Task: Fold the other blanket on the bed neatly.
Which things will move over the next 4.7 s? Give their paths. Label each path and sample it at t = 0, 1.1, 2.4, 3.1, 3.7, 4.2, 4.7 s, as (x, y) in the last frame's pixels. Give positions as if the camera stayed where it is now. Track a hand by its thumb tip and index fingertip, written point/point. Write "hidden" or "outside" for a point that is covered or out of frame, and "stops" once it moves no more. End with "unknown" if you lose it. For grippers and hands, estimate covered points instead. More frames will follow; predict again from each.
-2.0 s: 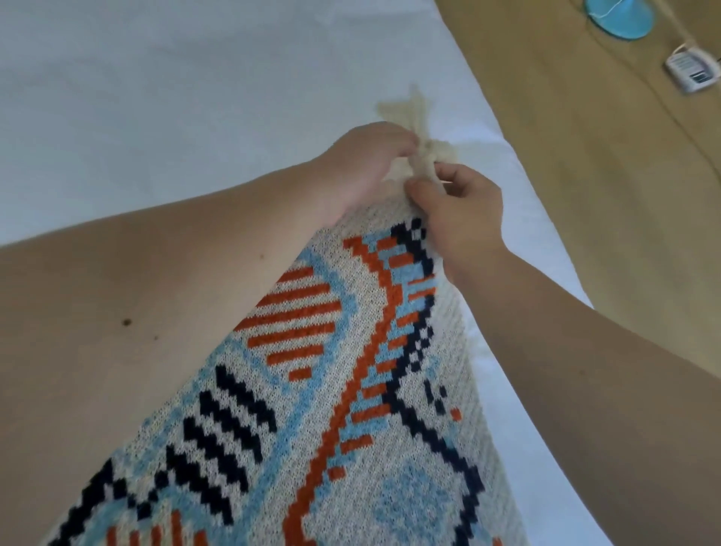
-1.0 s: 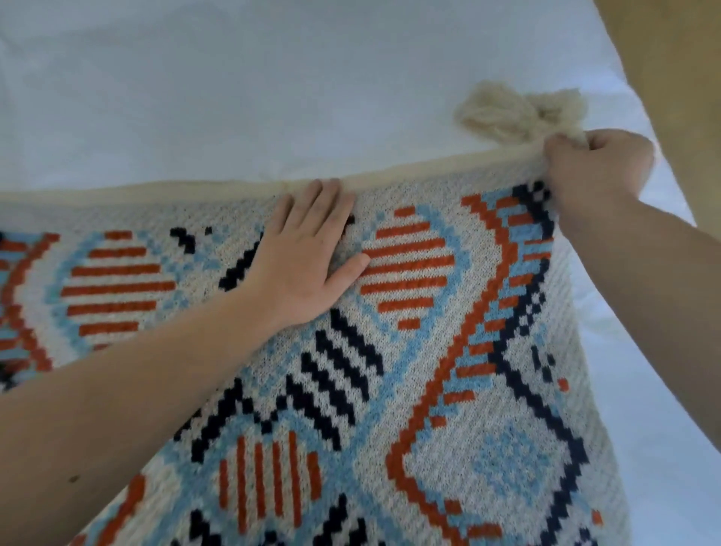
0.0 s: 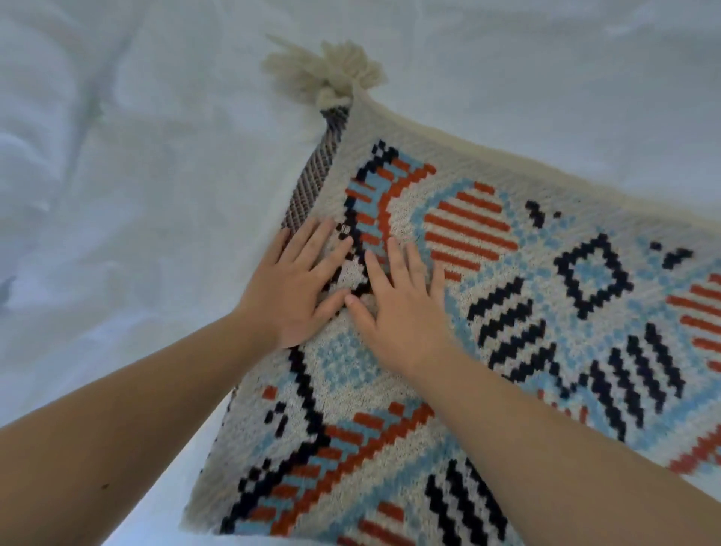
patterned knit blanket with tassels: (496, 349) (471, 355) (441, 338) (414, 291) (415, 313) (559, 391) outside
left hand: (353, 283)/(347, 238) (346, 158)/(326, 163) (364, 68)/(352, 89) (399, 92)/(412, 67) (465, 119)/(463, 74) (625, 135)/(649, 110) outside
right hand: (351, 290)/(371, 244) (283, 305)/(310, 250) (389, 198)/(421, 152) (389, 120)/(399, 111) (416, 90)/(419, 89) (634, 66)/(593, 139) outside

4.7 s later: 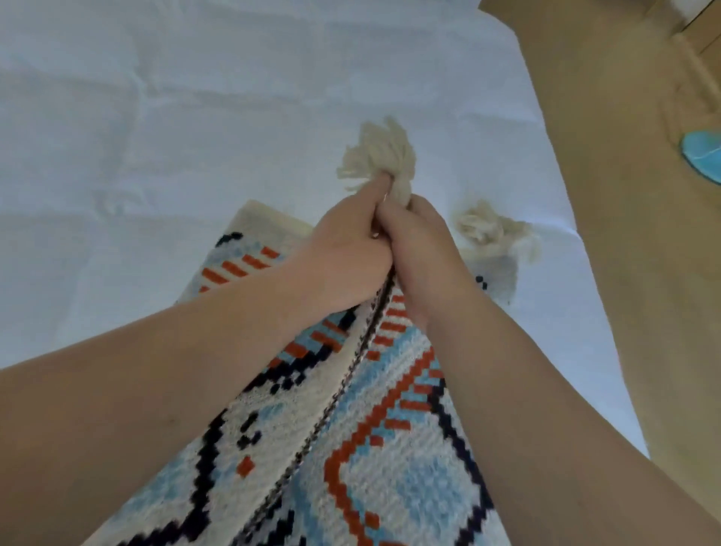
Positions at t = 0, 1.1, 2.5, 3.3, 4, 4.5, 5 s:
patterned knit blanket with tassels: (327, 417) (410, 414) (378, 397) (395, 455) (412, 457) (407, 443) (387, 446)
left hand: (374, 235)/(395, 172) (505, 305)/(495, 265) (462, 388)/(462, 343) (523, 512)/(519, 455) (537, 538)/(528, 496) outside outside
right hand: (368, 211)/(362, 197) (509, 267)/(506, 281) (439, 464)/(431, 472) outside/(482, 534) outside outside outside

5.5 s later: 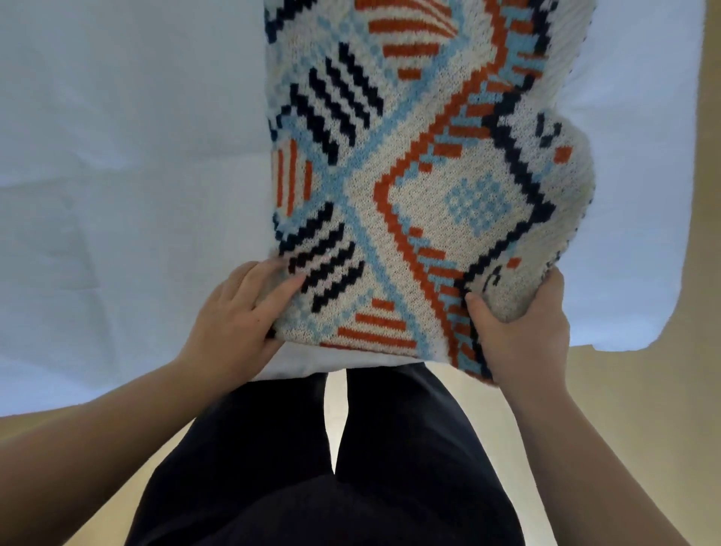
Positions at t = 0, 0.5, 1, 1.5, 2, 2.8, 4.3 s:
patterned knit blanket with tassels: (422, 158) (386, 237) (397, 229) (400, 178) (424, 143) (423, 135) (425, 142)
left hand: (286, 323)/(295, 271) (242, 415)/(255, 348) (460, 72)/(457, 15) outside outside (446, 59)/outside (314, 336)/(334, 266)
right hand: (472, 288)/(534, 257) (448, 361)/(513, 321) (566, 71)/(576, 85) outside outside (479, 38)/outside (359, 348)/(383, 269)

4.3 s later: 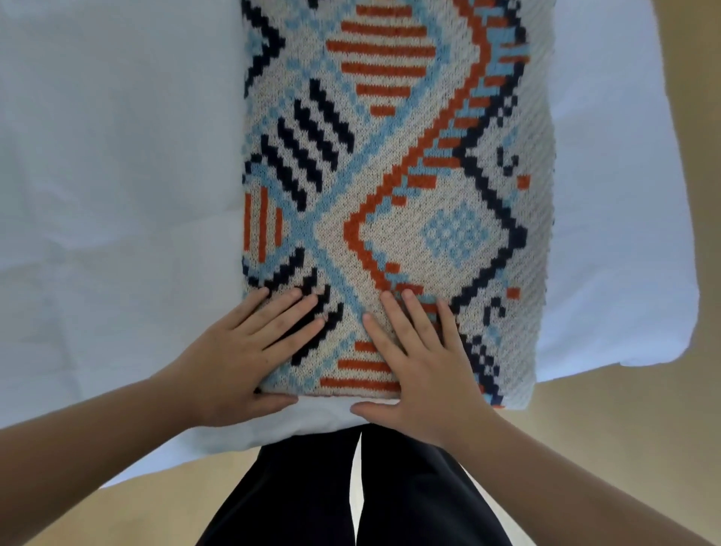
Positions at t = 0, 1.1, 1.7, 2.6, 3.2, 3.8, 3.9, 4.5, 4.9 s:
patterned knit blanket with tassels: (394, 180) (396, 58) (409, 28) (400, 68) (403, 43) (408, 40) (408, 40) (398, 47) (387, 63)
left hand: (303, 397)/(317, 317) outside outside outside (372, 19)/outside (345, 114)/(338, 53) (344, 102)/(329, 39) (307, 14)/(277, 43) (281, 44)/(277, 76)
right hand: (353, 404)/(370, 314) outside outside outside outside (434, 86)/(462, 33) (448, 74)/(483, 23) (475, 31)/outside (496, 31)/(497, 56)

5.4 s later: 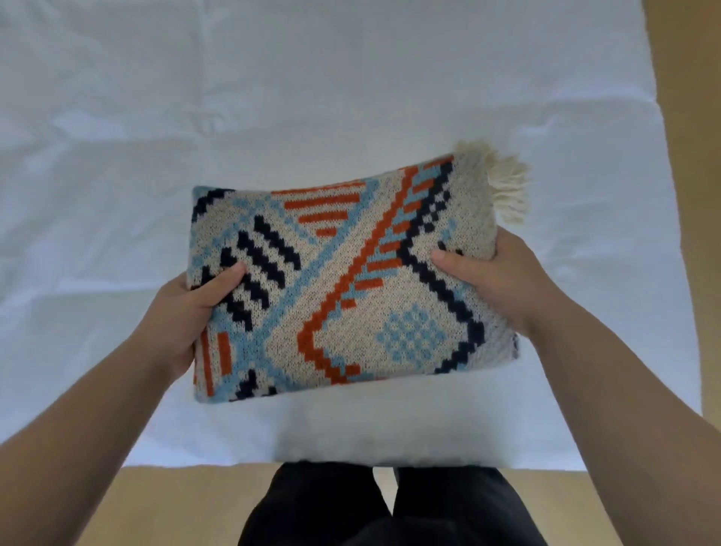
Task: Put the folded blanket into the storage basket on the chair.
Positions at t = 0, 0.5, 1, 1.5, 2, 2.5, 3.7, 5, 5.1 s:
patterned knit blanket with tassels: (349, 281) outside hidden hidden hidden hidden outside outside outside
left hand: (246, 272)/(244, 279) outside unknown
right hand: (429, 258)/(440, 232) outside/(85, 494) unknown

